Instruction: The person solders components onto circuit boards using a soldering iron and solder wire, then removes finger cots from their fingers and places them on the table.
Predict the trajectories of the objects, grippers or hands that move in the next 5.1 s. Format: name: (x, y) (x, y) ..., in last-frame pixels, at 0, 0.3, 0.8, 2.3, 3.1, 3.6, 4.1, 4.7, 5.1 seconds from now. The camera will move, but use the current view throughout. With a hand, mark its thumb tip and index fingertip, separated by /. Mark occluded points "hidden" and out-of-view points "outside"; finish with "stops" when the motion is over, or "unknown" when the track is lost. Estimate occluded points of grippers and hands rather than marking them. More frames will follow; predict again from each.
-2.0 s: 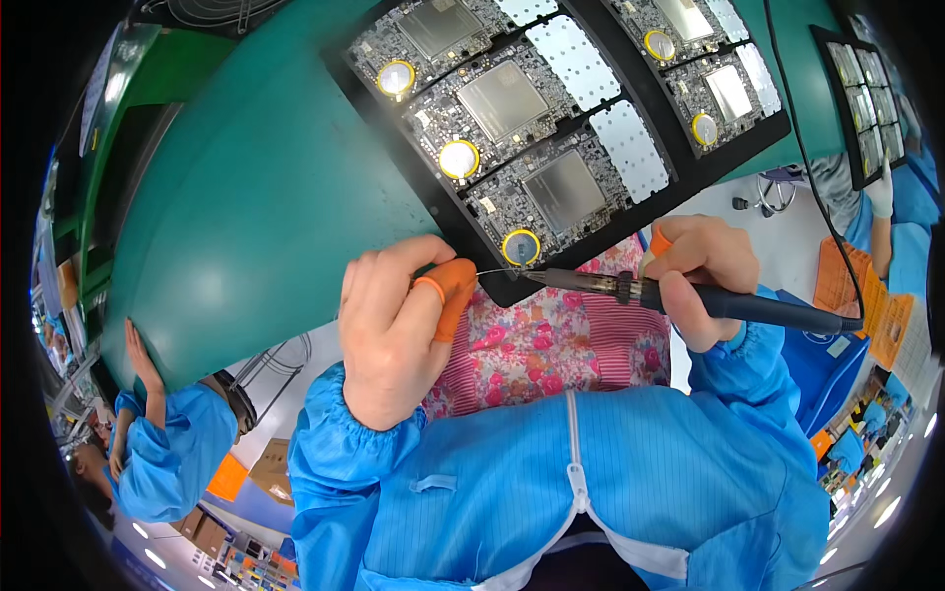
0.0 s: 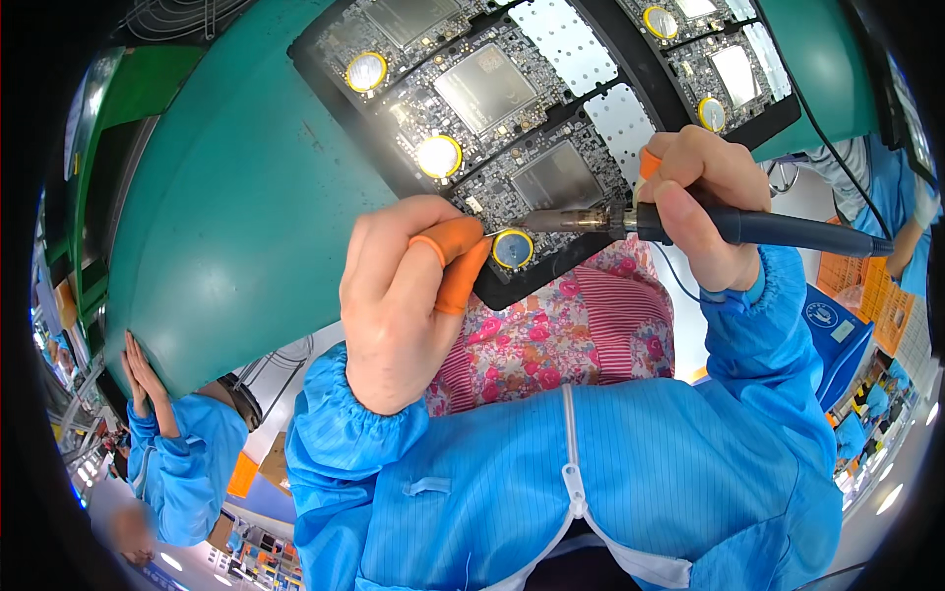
soldering iron with dark handle: (701, 225) (702, 226) (688, 198) (676, 156) (665, 118) (671, 123) (701, 107) (630, 97) (623, 91)
thin solder wire: (492, 233) (453, 218) (392, 196) (376, 183) (408, 166) (429, 156) (101, 130) (363, 123) (385, 117)
left hand: (474, 247)/(465, 234) (414, 228)/(410, 221) (363, 205)/(347, 184) (354, 197)/(334, 177) unknown
right hand: (651, 197)/(679, 200) (659, 194)/(683, 199) (645, 166)/(662, 171) (633, 124)/(654, 132) (590, 89)/(628, 101) (587, 90)/(627, 107) (632, 66)/(658, 85) (523, 63)/(569, 76) (530, 63)/(577, 75)

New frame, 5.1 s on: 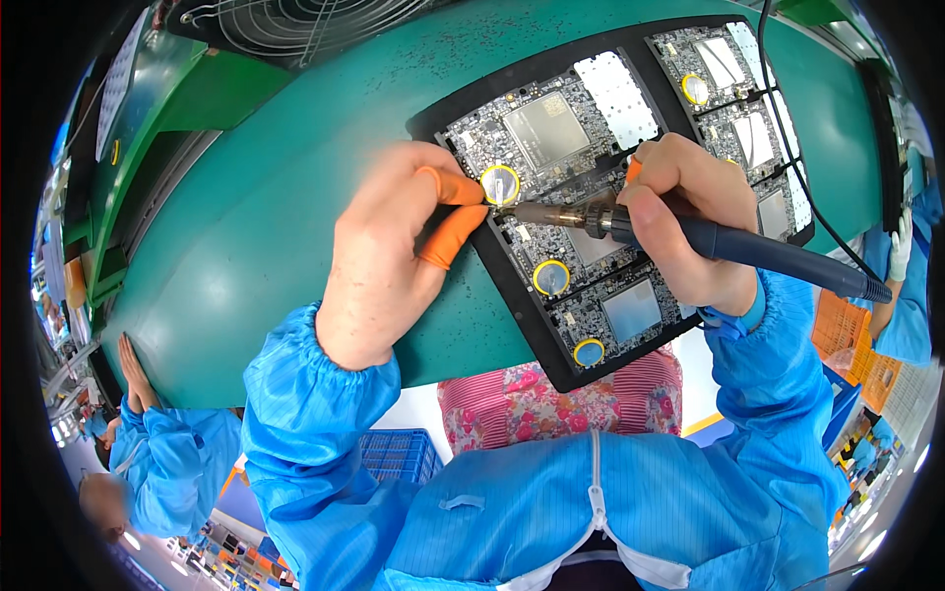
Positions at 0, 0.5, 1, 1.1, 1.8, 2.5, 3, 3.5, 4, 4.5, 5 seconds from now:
soldering iron with dark handle: (682, 233) (686, 239) (743, 221) (732, 194) (714, 180) (724, 173) (849, 166) (817, 163) (803, 144) (796, 154) (798, 153)
thin solder wire: (490, 205) (417, 216) (427, 193) (429, 187) (482, 178) (442, 173) (447, 229) (391, 257) (595, 106) (617, 106) (631, 117)
black tray of circuit boards: (647, 189) (647, 189) (647, 189) (647, 189) (647, 189) (647, 189) (651, 188) (633, 174) (666, 165) stops
left hand: (466, 217)/(468, 191) (457, 242)/(485, 186) (399, 203)/(409, 149) (391, 195)/(398, 159) (456, 192)/(449, 182) (415, 190)/(402, 179) (414, 245)/(414, 229) (361, 273)/(366, 257) (542, 104)/(540, 83) (587, 108)/(586, 83) (599, 117)/(600, 95)
right hand: (624, 200)/(653, 213) (621, 204)/(650, 218) (695, 173)/(715, 196) (679, 146)/(703, 173) (633, 138)/(666, 162) (696, 123)/(701, 151) (855, 148)/(845, 160) (830, 143)/(817, 159) (771, 114)/(780, 130) (753, 121)/(767, 135) (755, 121)/(769, 138)

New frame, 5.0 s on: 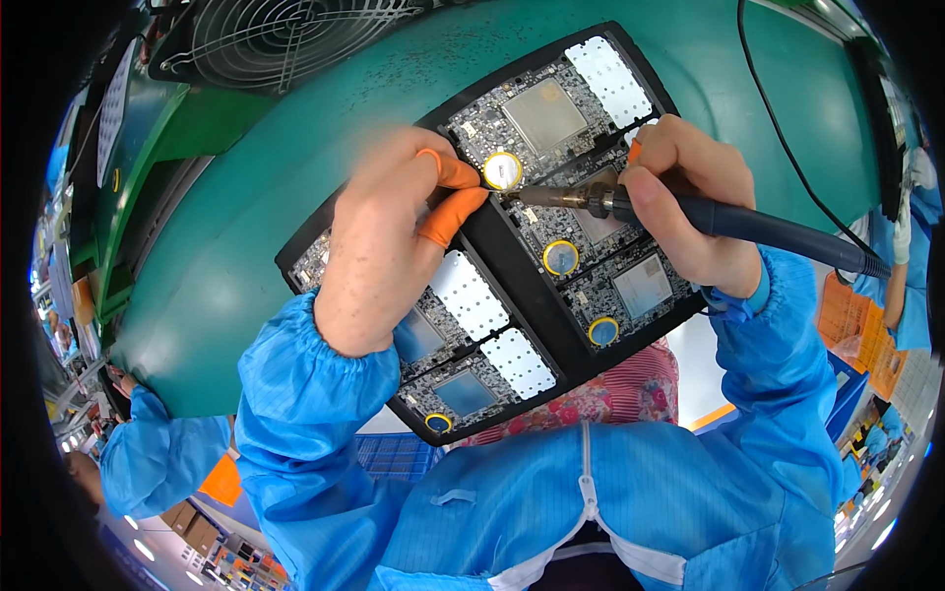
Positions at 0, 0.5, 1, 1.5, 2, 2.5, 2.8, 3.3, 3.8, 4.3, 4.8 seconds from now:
soldering iron with dark handle: (691, 211) (725, 189) (700, 130) (694, 130) (703, 126) (735, 266) (722, 287) (711, 283) (718, 279) (732, 254) (722, 214)
thin solder wire: (496, 192) (416, 154) (472, 157) (482, 156) (479, 150) (484, 252) (522, 271) (532, 265) (518, 268) (502, 272) (519, 230)
left hand: (463, 199)/(459, 180) (394, 171)/(384, 148) (446, 171)/(433, 158) (457, 166)/(446, 154) (450, 163)/(444, 151) (454, 262)/(450, 247) (496, 282)/(489, 264) (503, 273)/(500, 256) (500, 293)/(522, 243) (489, 272)/(506, 222) (494, 241)/(497, 224)
right hand: (625, 182)/(654, 194) (693, 148)/(696, 166) (630, 91)/(655, 123) (616, 96)/(646, 124) (639, 85)/(663, 115) (714, 238)/(723, 243) (684, 263)/(700, 268) (669, 257)/(691, 262) (672, 257)/(686, 259) (704, 223)/(715, 232) (676, 190)/(688, 197)

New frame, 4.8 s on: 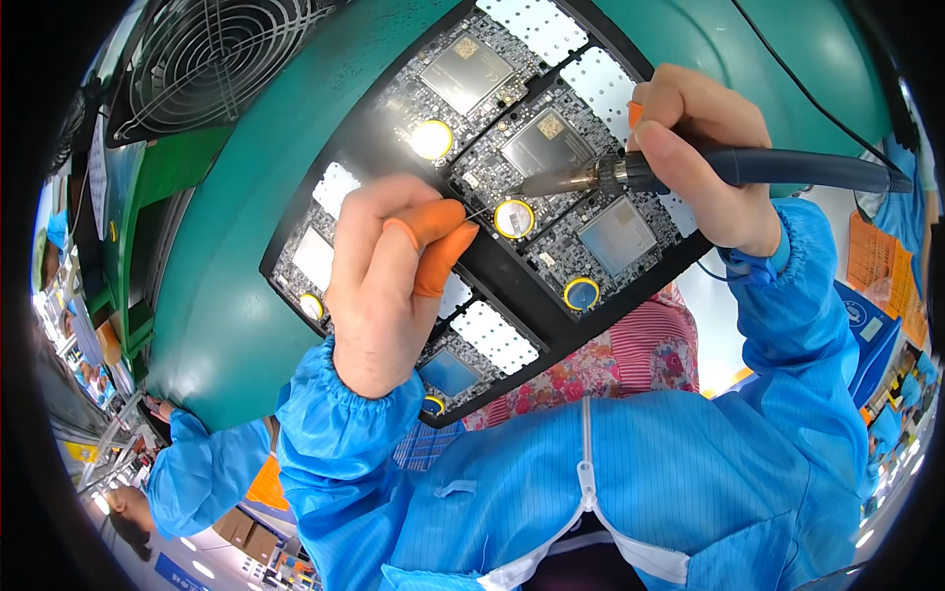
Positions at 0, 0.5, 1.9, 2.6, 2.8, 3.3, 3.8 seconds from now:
soldering iron with dark handle: (706, 167) (699, 170) (744, 309) (750, 307) (755, 300) (766, 245) (755, 244)
thin solder wire: (477, 214) (493, 208) (544, 306) (577, 309) (552, 316) (550, 286) (555, 275)
left hand: (455, 229)/(449, 213) (465, 224)/(465, 211) (516, 321)/(504, 307) (559, 324)/(547, 315) (546, 320)/(521, 304) (525, 297)/(520, 288) (530, 284)/(526, 274)
right hand: (644, 145)/(665, 152) (633, 143)/(667, 158) (703, 293)/(721, 291) (710, 285)/(731, 289) (722, 283)/(738, 281) (725, 226)/(734, 230) (710, 221)/(725, 229)

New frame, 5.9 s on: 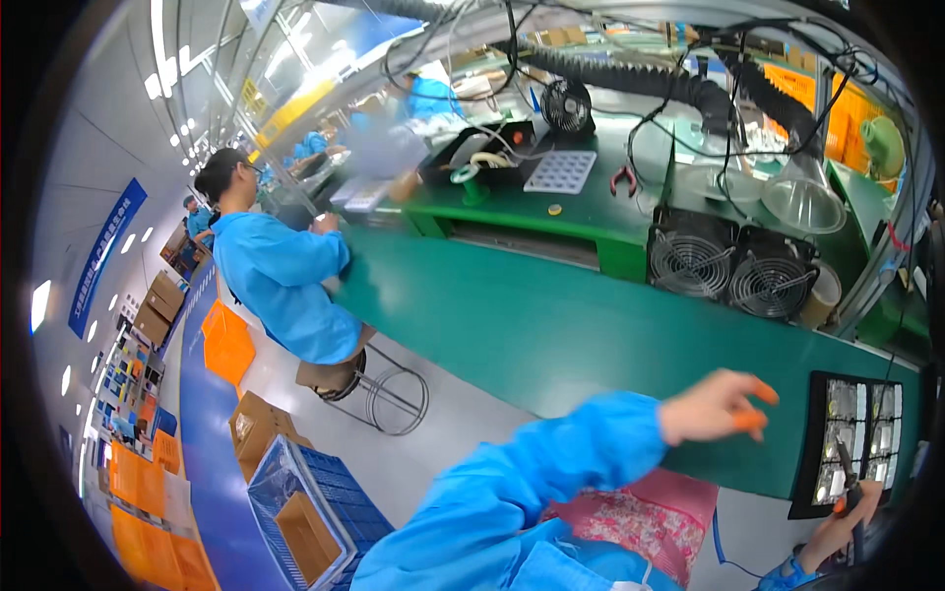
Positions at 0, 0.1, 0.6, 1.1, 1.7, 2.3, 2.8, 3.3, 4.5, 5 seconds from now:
soldering iron with dark handle: (853, 495) (845, 482) (822, 464) (843, 478) (849, 459) (897, 442) hidden (920, 267) hidden hidden
thin solder wire: hidden hidden hidden hidden hidden hidden hidden hidden (442, 477) (485, 481)
left hand: (757, 435)/(775, 407) (648, 294)/(655, 272) (418, 47)/(420, 55) (389, 51)/(401, 51) (356, 189)/(362, 161) (417, 59)/(419, 40) (418, 53)/(426, 37) (327, 128)/(337, 112) (248, 413)/(250, 396) (251, 477)/(245, 464)
right hand: (865, 497)/(874, 484) (855, 472)/(848, 467) (822, 457)/(825, 446) (852, 480)/(853, 465) (853, 442)/(855, 431) (911, 420)/(912, 413) unknown

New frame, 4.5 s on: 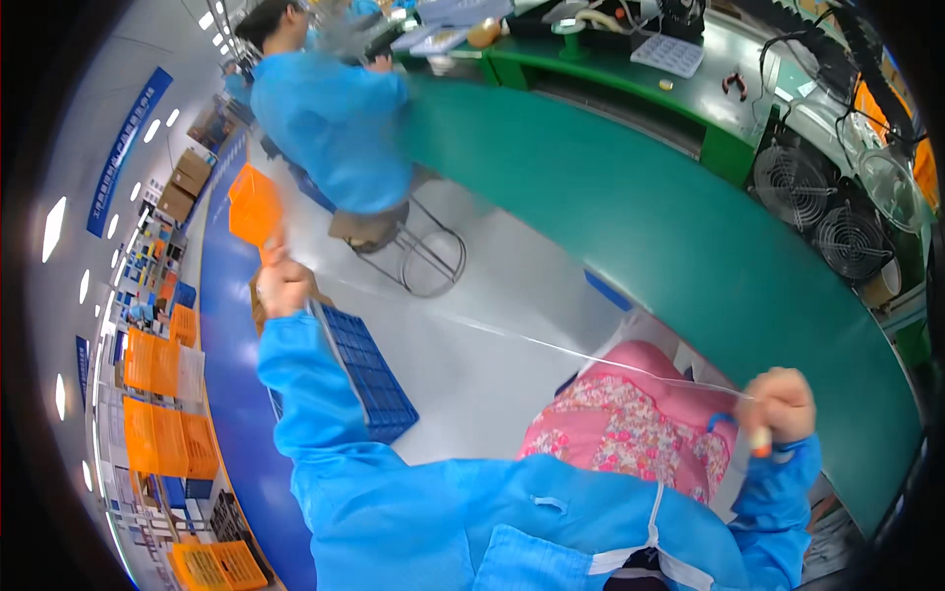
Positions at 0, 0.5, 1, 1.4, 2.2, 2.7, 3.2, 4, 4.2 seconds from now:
thin solder wire: (524, 338) (572, 350) (616, 360) (627, 305) (615, 189) (576, 137) (539, 57) outside outside
left hand: (270, 255)/(276, 235) (261, 334)/(256, 318) (570, 355)/(576, 369) (463, 292)/(471, 304) (597, 199)/(611, 195) (545, 218)/(556, 217) (519, 248)/(527, 243) outside outside
right hand: (765, 408)/(754, 428) (829, 397)/(829, 401) (662, 365)/(665, 365) (767, 315)/(769, 327) (639, 197)/(645, 191) (605, 86)/(607, 85) outside outside outside

